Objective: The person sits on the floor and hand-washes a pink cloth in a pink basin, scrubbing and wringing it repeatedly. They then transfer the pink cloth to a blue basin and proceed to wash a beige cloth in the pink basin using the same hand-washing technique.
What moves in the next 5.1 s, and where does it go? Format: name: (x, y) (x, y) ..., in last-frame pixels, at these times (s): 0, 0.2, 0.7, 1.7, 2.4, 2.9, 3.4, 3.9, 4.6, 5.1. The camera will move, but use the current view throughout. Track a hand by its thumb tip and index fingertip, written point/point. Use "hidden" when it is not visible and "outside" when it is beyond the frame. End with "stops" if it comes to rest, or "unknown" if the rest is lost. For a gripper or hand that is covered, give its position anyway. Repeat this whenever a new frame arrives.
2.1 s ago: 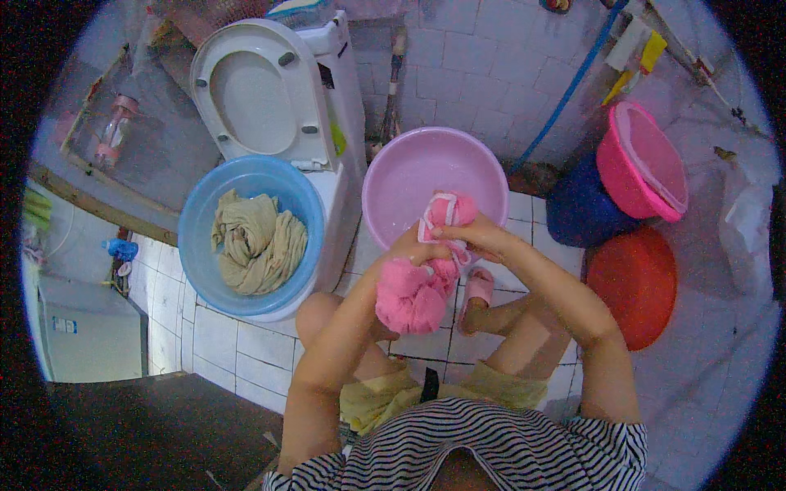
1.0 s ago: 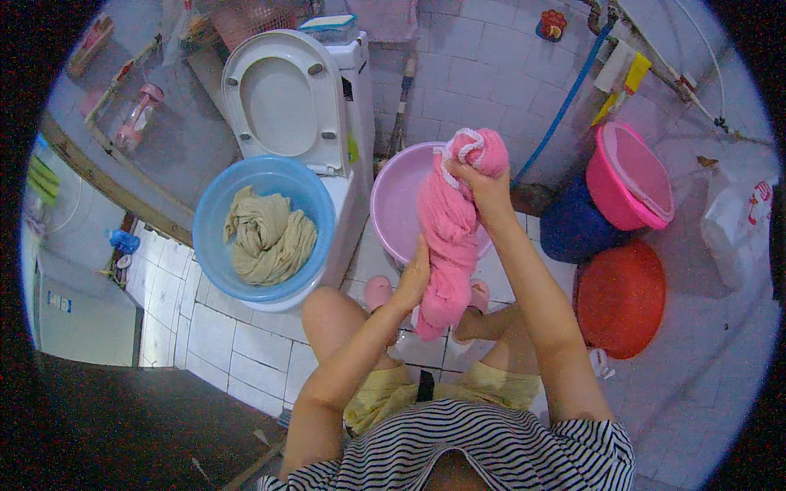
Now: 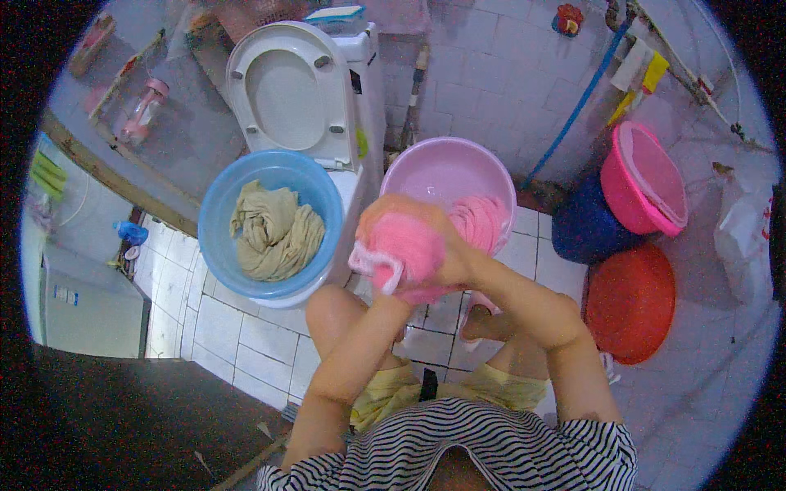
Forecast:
pink cloth with white trim: (430, 245) (430, 252) (426, 218) (453, 196) (472, 218) (469, 213) (464, 208) (457, 208) (446, 233) (450, 231)
left hand: (423, 235)/(468, 246) (419, 248)/(458, 252) (383, 191)/(411, 182) (477, 231)/(464, 186) (500, 253)/(508, 248) (479, 256)/(498, 250) (479, 249)/(502, 217) (428, 201)/(460, 201) (430, 224)/(464, 224) (428, 228)/(454, 221)
right hand: (387, 286)/(369, 234) (392, 315)/(363, 272) (457, 246)/(450, 233) (464, 170)/(457, 174) (438, 185)/(439, 176) (445, 171)/(447, 169) (465, 171)/(459, 169) (451, 182)/(455, 167) (430, 290)/(419, 283) (421, 295)/(407, 287)

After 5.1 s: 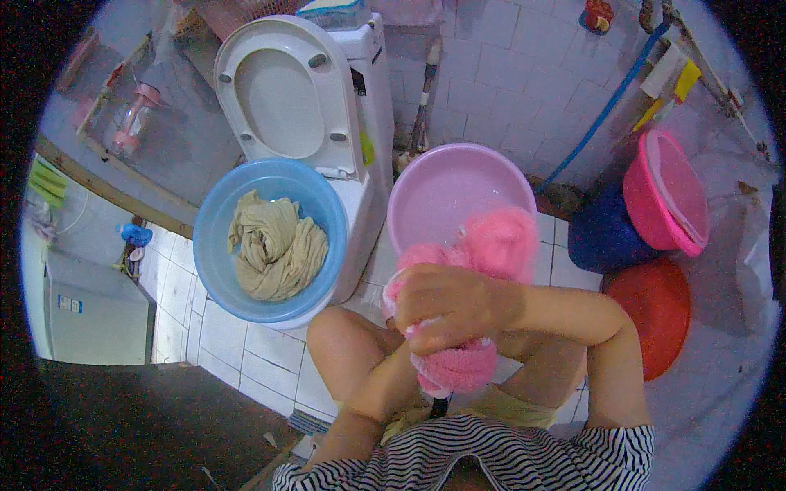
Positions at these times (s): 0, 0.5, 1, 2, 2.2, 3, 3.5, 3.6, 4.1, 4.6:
pink cloth with white trim: (461, 270) (434, 261) (430, 220) (514, 249) (514, 256) (397, 219) (210, 253) (163, 284) (125, 331) (136, 274)
beige cloth: (276, 247) (276, 247) (276, 247) (276, 247) (276, 247) (276, 247) (276, 247) (276, 247) (274, 247) (372, 173)
left hand: (436, 257)/(465, 249) (401, 236)/(423, 221) (419, 217)/(408, 195) (518, 288)/(538, 268) (514, 297)/(533, 282) (351, 209)/(349, 191) (167, 310)/(176, 277) (151, 327)/(154, 299) (122, 372)/(119, 352) (119, 329)/(124, 298)
right hand: (427, 355)/(412, 349) (447, 357)/(440, 338) (501, 217)/(496, 218) (465, 213)/(466, 210) (462, 221)/(465, 216) (440, 162)/(435, 160) (305, 223)/(309, 213) (312, 269)/(305, 237) (278, 279)/(279, 258) (414, 117)/(409, 93)

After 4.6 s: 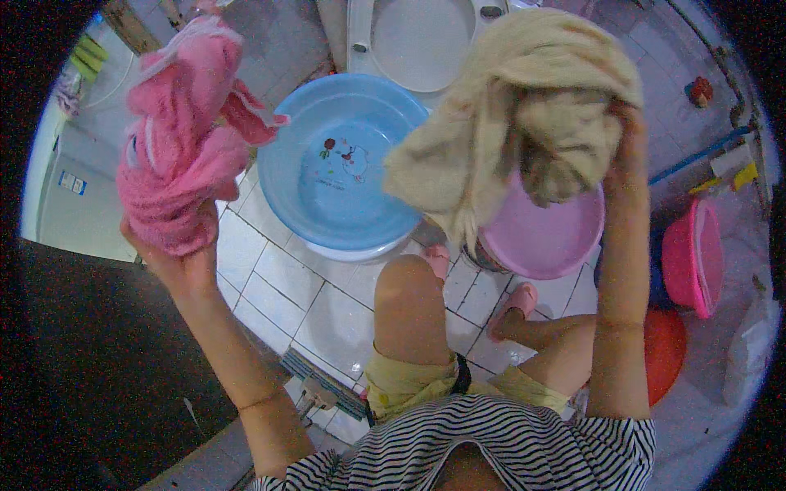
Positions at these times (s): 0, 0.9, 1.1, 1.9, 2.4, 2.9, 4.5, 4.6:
pink cloth with white trim: (184, 137) (348, 158) (355, 163) (378, 167) stops
beige cloth: (522, 123) (563, 186) (544, 198) (541, 205) (535, 215) (553, 208) (537, 209) (538, 211)
left hand: (134, 206)/(154, 167) (334, 182)/(305, 172) (346, 180)/(304, 171) (527, 198)/(521, 169) (523, 187)/(502, 155) (533, 179)/(534, 169) (513, 207)/(499, 175) (512, 204)/(501, 174)
right hand: (600, 96)/(588, 73) (582, 200)/(585, 184) (554, 220)/(561, 201) (546, 214)/(571, 188) (541, 204)/(545, 205) (565, 193)/(564, 184) (544, 180)/(554, 172) (546, 180)/(555, 173)

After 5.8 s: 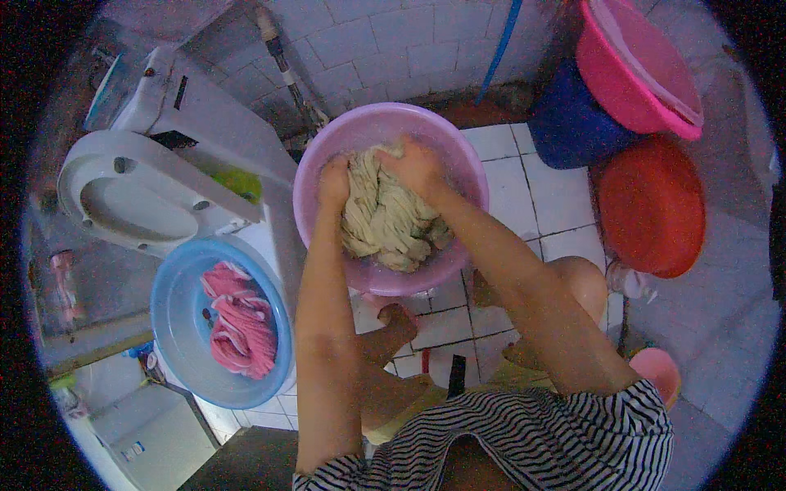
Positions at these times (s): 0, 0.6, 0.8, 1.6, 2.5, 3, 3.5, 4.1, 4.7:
beige cloth: (391, 209) (405, 225) (399, 217) (399, 230) (396, 258) (389, 228) (396, 224) (409, 260) (409, 260)
left hand: (348, 160)/(341, 157) (379, 221)/(365, 191) (377, 199)/(364, 172) (353, 223)/(340, 210) (318, 221)/(319, 209) (374, 205)/(349, 184) (361, 198)/(353, 179) (341, 237)/(316, 225) (338, 251)/(342, 253)
right hand: (382, 158)/(403, 144) (413, 251)/(400, 220) (404, 228)/(399, 193) (378, 202)/(366, 176) (422, 154)/(412, 143) (401, 211)/(384, 162) (383, 172)/(382, 158) (460, 173)/(464, 156) (466, 185)/(463, 183)

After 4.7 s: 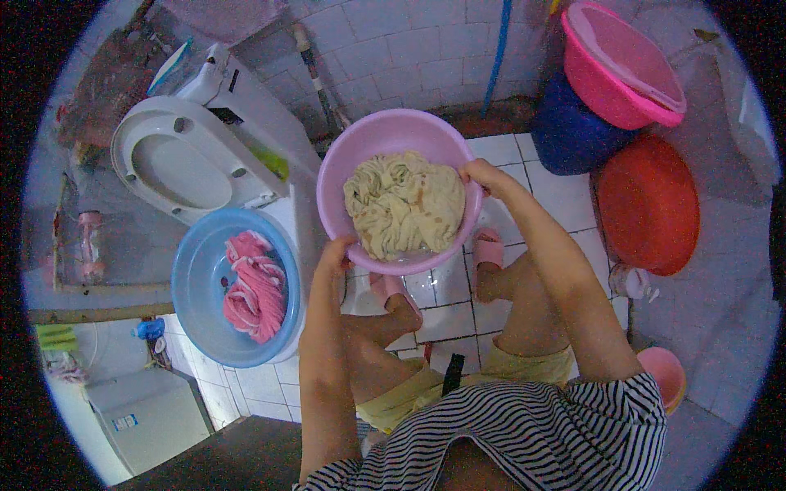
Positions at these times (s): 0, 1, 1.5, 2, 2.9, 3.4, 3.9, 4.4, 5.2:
beige cloth: (403, 205) (403, 205) (401, 221) (411, 213) (411, 212) (407, 207) (410, 206) (408, 210) (385, 219)
light pink plastic basin: (399, 191) (404, 208) stops
left hand: (350, 238)/(353, 241) (350, 254)/(330, 239) (365, 195)/(358, 195) (402, 216)/(387, 198) (380, 198)/(377, 187) (392, 209)/(385, 189) (378, 182)/(366, 169) (377, 191)/(381, 196) (345, 194)/(354, 191)
right hand: (463, 178)/(461, 178) (466, 186)/(471, 162) (393, 186)/(404, 176) (423, 218)/(416, 174) (414, 177)/(413, 174) (408, 226)/(398, 178) (406, 165)/(401, 166) (412, 174)/(402, 175) (402, 194)/(402, 189)

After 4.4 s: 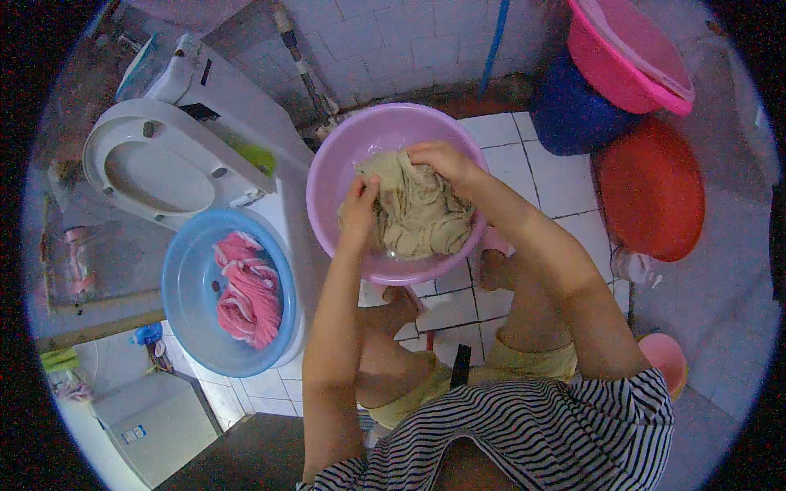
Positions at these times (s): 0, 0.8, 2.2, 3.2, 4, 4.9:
left hand: (372, 179)/(376, 183) (338, 184)/(347, 181) (363, 176)/(372, 170) (363, 181)/(352, 179) (367, 161)/(364, 156) (386, 169)/(372, 160)
right hand: (410, 158)/(399, 160) (400, 181)/(400, 175) (396, 192)/(390, 174) (425, 147)/(429, 132) (391, 152)/(386, 145) (393, 173)/(390, 148)

